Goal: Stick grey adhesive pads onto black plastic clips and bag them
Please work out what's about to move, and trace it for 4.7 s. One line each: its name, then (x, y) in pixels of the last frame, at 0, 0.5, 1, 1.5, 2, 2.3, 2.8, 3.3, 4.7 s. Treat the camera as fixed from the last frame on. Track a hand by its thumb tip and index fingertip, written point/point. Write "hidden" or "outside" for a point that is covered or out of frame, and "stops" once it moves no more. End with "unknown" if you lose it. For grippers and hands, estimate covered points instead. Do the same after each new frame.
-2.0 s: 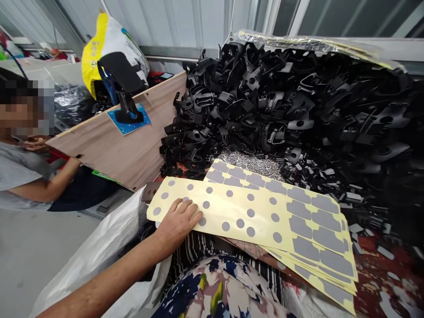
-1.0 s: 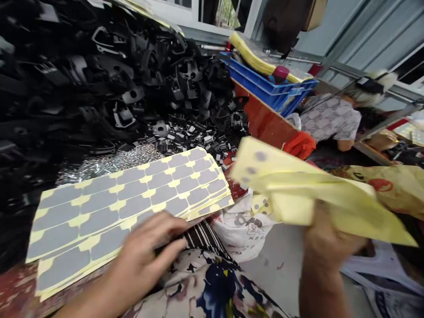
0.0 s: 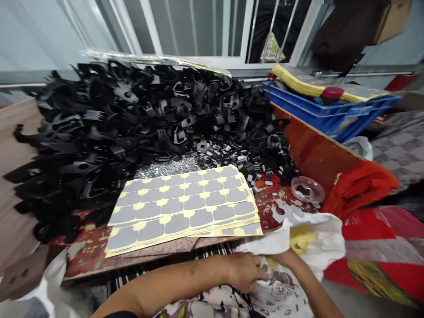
stack of grey pad sheets: (185, 226) (185, 226) (185, 226) (185, 226) (185, 226) (171, 218) (201, 224) stops
yellow sheet of grey pads: (182, 194) (182, 194) (182, 194) (182, 194) (182, 194) (181, 195) (174, 207) stops
black plastic clip: hidden hidden (204, 123) (151, 218) (159, 280) (137, 269) (135, 206) (167, 198) (157, 210)
grey adhesive pad: hidden hidden hidden hidden hidden hidden (162, 229) hidden (160, 218)
left hand: (258, 293)/(262, 282) (214, 238)/(199, 247) (177, 237)/(179, 241) (152, 206)/(158, 187) (139, 304)/(169, 263) (139, 273)/(156, 234) (142, 203)/(141, 190) (171, 197)/(171, 187) (148, 199)/(162, 195)
right hand: (267, 240)/(265, 237) (277, 166)/(277, 162) (206, 125)/(202, 121) (171, 201)/(160, 196) (180, 191)/(177, 183) (176, 178)/(174, 174) (182, 212)/(172, 212) (169, 252)/(159, 249) (176, 209)/(176, 209)

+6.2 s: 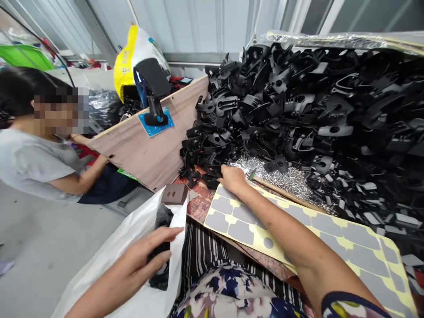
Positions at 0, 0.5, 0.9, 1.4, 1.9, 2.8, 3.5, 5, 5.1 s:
black plastic clip: (212, 180) (277, 177) (274, 206) (269, 201) (269, 201) (280, 216) (274, 215) hidden hidden
grey adhesive pad: (273, 224) (273, 224) (273, 224) (274, 224) (284, 235) (269, 225) (266, 229) hidden hidden
left hand: (170, 251)/(182, 231) (255, 214)/(248, 188) (274, 207)/(265, 195) (268, 201)/(258, 189) (270, 202)/(260, 188) (270, 203)/(275, 199) (282, 223)/(267, 204) (278, 208)/(268, 199) (276, 200)/(265, 189)
right hand: (221, 176)/(222, 173) (280, 168)/(270, 165) (300, 235)/(289, 227) (296, 239)/(289, 236) (310, 243)/(312, 237) (287, 223)/(290, 224) (280, 224)/(309, 205) (301, 222)/(289, 214) (296, 221)/(285, 214)

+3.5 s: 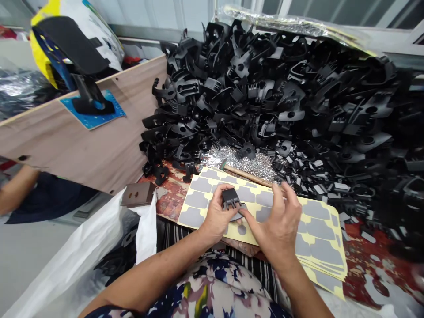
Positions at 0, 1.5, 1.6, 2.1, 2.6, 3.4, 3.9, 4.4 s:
black plastic clip: hidden (230, 191) (232, 186) (228, 182) (238, 197) (238, 198) (233, 199) hidden
grey adhesive pad: (246, 194) (246, 194) (246, 194) (253, 210) (238, 207) (239, 212) (236, 214) hidden
left hand: (247, 206)/(234, 190) (242, 193)/(235, 186) (242, 185)/(233, 176) (236, 182)/(227, 171) (234, 182)/(240, 183) (249, 202)/(240, 187) (246, 206)/(238, 187) (96, 247)/(112, 218)
right hand: (246, 207)/(268, 185) (265, 203)/(255, 196) (261, 202)/(252, 197) (267, 209)/(268, 203) (252, 203)/(252, 197) (251, 206)/(251, 195) (246, 205)/(261, 181) (242, 154)/(240, 148)

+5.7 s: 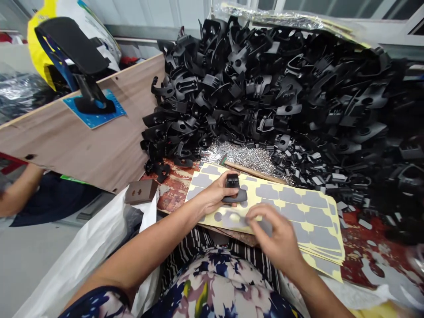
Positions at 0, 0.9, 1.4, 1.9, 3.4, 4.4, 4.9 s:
black plastic clip: (234, 189) (233, 198) (233, 197) hidden hidden hidden hidden
grey adhesive pad: (233, 219) (235, 207) (236, 211) hidden hidden hidden hidden
black plastic clip: hidden hidden hidden hidden (225, 175) (229, 189) (230, 189)
grey adhesive pad: hidden hidden hidden hidden (227, 216) (231, 200) (231, 204)
left hand: (242, 192)/(238, 176) (237, 193)/(238, 184) (244, 202)/(236, 187) unknown
right hand: (248, 225)/(247, 225) (248, 201)/(249, 201) (247, 206)/(251, 191) (180, 184)/(175, 185) (237, 220)/(234, 212) (241, 193)/(245, 191) (240, 198)/(239, 190)

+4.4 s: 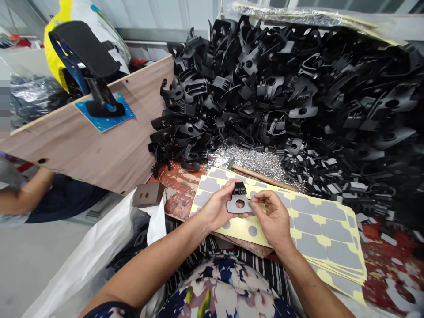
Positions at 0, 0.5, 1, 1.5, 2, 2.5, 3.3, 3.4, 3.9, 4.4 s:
black plastic clip: (239, 196) (240, 196) (207, 223) hidden hidden hidden hidden hidden hidden hidden
grey adhesive pad: (239, 206) (240, 210) (214, 234) hidden hidden hidden hidden hidden hidden hidden
black plastic clip: hidden hidden hidden (181, 160) (234, 155) (264, 166) (216, 183) (216, 182) (227, 191) (233, 196)
grey adhesive pad: hidden hidden hidden hidden (233, 190) (233, 190) (233, 190) (231, 189) (243, 206) (235, 204)
left hand: (236, 183)/(241, 183) (249, 202)/(240, 185) (209, 226)/(217, 206) (136, 261)/(155, 239) (207, 203)/(210, 189) (248, 173)/(243, 158) (221, 181)/(213, 169) (220, 181)/(212, 171) (224, 180)/(226, 175) (227, 182)/(232, 179)
right hand: (251, 201)/(255, 198) (251, 206)/(250, 198) (236, 215)/(230, 198) (182, 162)/(185, 165) (242, 163)/(240, 167) (273, 165)/(272, 169) (246, 198)/(238, 192) (245, 200)/(236, 197) (254, 199)/(259, 191) (248, 196)/(250, 193)

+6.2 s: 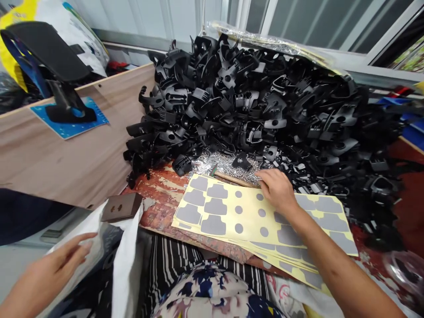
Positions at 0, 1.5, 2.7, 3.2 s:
black plastic clip: (242, 162) (222, 195) (224, 208) (208, 223)
grey adhesive pad: hidden (223, 236) (223, 219) (209, 241)
right hand: (260, 182)/(253, 176) (236, 236)/(237, 232) (238, 215)/(239, 213) (231, 221)/(228, 204)

